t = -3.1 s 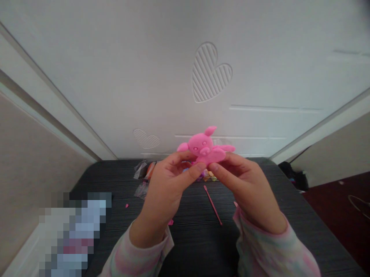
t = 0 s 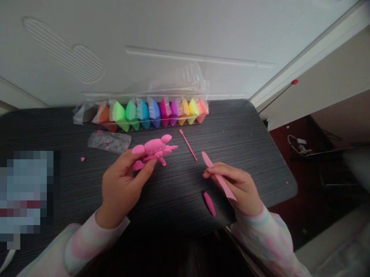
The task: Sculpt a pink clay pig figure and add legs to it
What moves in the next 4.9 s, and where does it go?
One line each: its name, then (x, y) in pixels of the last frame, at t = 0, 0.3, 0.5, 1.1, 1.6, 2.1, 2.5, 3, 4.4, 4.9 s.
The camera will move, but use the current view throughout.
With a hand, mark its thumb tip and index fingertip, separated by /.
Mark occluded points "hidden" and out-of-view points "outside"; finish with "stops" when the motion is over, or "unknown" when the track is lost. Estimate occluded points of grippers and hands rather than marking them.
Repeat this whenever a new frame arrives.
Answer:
pink clay pig figure: hidden (154, 150) (153, 150) (152, 147) (153, 149) (155, 148) (160, 148) (162, 147) (164, 149) (164, 149)
pink plastic clay knife: (219, 176) (218, 166) (206, 162) (213, 143) (210, 143) (207, 144) stops
thin pink sculpting stick: (188, 145) (188, 145) (188, 145) (188, 145) (185, 152) (183, 155) (171, 159) (168, 164) (169, 169) (169, 170)
right hand: (214, 179)/(206, 173) (220, 165)/(211, 169) (202, 167)/(191, 158) (216, 148)/(210, 140) (191, 151)/(187, 151) (191, 161)/(189, 159) (178, 162)/(175, 159) (176, 166)/(170, 167) (175, 170)/(168, 170) (173, 171)/(165, 172)

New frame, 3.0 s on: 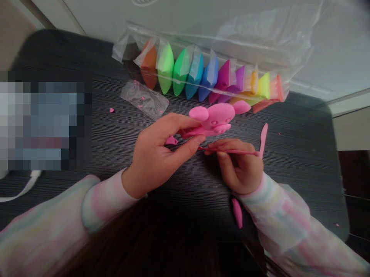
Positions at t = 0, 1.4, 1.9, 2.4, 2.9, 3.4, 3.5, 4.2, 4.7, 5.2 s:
pink clay pig figure: (215, 123) (219, 128) (219, 128) (219, 127) (219, 126) (216, 135) (217, 133) (215, 140) (204, 136) (205, 137)
thin pink sculpting stick: (229, 151) (228, 158) (224, 159) (225, 161) (239, 158) (256, 127) (248, 123) (228, 131) stops
irregular lump of pink clay: (172, 141) (172, 141) (172, 141) (172, 141) (172, 141) (172, 141) hidden hidden hidden (165, 125)
left hand: (199, 140)/(204, 127) (201, 143)/(208, 129) (200, 144)/(208, 129) (200, 144)/(207, 129) (200, 141)/(206, 128) (204, 142)/(207, 131) (204, 141)/(206, 130) (205, 144)/(200, 140) (194, 140)/(191, 132) (178, 126)/(179, 120)
right hand: (217, 155)/(214, 153) (215, 159)/(213, 157) (213, 160)/(206, 158) (211, 162)/(207, 160) (222, 158)/(218, 153) (251, 129)/(248, 117) (241, 131)/(239, 119) (228, 135)/(223, 129) stops

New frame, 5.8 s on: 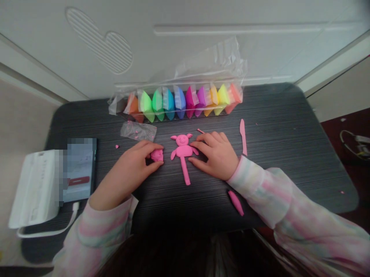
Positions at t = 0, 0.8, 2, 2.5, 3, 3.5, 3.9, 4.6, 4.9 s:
pink clay roll: (236, 202) (236, 202) (223, 182) (222, 179) (220, 177) (215, 177) (209, 181) (208, 178) (204, 182)
irregular lump of pink clay: (157, 155) (168, 149) hidden hidden hidden hidden hidden hidden hidden
left hand: (163, 160)/(164, 149) (171, 150)/(169, 145) (187, 151)/(178, 144) (181, 147)/(173, 143) (175, 146)/(173, 144) (173, 145)/(173, 144) (170, 144)/(170, 144) (171, 148)/(174, 146) (174, 148)/(176, 147)
right hand: (190, 159)/(190, 146) (234, 164)/(229, 155) (222, 206)/(216, 182) (220, 206)/(215, 179) (221, 200)/(213, 176) (218, 204)/(211, 176) (217, 204)/(207, 181) (213, 207)/(205, 177) (213, 209)/(203, 181)

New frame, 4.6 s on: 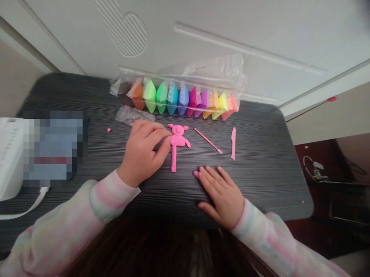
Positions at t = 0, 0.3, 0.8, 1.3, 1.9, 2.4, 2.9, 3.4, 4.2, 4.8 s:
pink clay roll: (198, 175) (193, 179) (192, 183) (203, 174) (205, 173) (196, 179) (196, 179) (195, 188) (193, 180) (192, 179)
left hand: (170, 139)/(172, 139) (172, 140)/(173, 140) (172, 140)/(174, 140) (172, 141)/(174, 141) (194, 174)/(197, 161) (197, 182)/(196, 180) (198, 185)/(198, 183) (199, 188)/(198, 185) (195, 176)/(198, 174) (193, 174)/(196, 172)
right hand: (198, 204)/(195, 175) (198, 206)/(192, 178) (194, 210)/(188, 180) (207, 189)/(207, 164) (210, 181)/(205, 180) (206, 183)/(204, 178) (201, 183)/(197, 182) (212, 176)/(211, 181) (210, 173)/(212, 174) (237, 161)/(240, 177)

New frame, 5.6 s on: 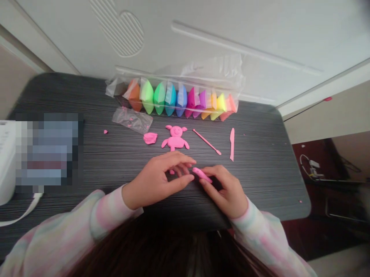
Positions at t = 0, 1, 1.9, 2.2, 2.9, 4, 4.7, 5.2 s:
pink clay roll: (202, 175) (196, 177) (187, 170) (183, 172) (191, 177) (186, 176) (190, 177) (186, 160)
left hand: (191, 177)/(195, 167) (175, 148)/(170, 129) (172, 144)/(168, 127) (165, 139)/(160, 122) (163, 138)/(161, 125) (161, 136)/(161, 126) (162, 137)/(162, 129) (159, 135)/(160, 127)
right hand: (201, 181)/(197, 174) (225, 156)/(220, 152) (187, 202)/(181, 172) (188, 202)/(180, 174) (189, 200)/(180, 174) (189, 202)/(178, 175) (195, 184)/(194, 172) (186, 167)/(187, 167)

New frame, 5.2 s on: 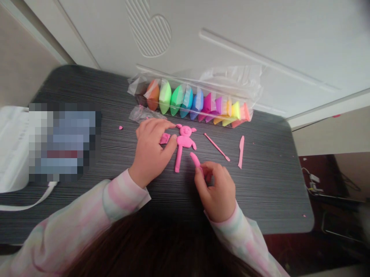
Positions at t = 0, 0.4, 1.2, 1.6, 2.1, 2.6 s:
pink clay roll: (197, 163) (186, 164) (240, 142) (237, 128) (240, 114) (227, 124)
left hand: (175, 135)/(176, 128) (175, 136)/(177, 130) (285, 55)/(282, 64) (219, 62)/(236, 57) (233, 54)/(251, 55) (208, 81)/(240, 86)
right hand: (198, 170)/(198, 170) (186, 172)/(193, 167) (334, 41)/(288, 26) (338, 42)/outside unknown

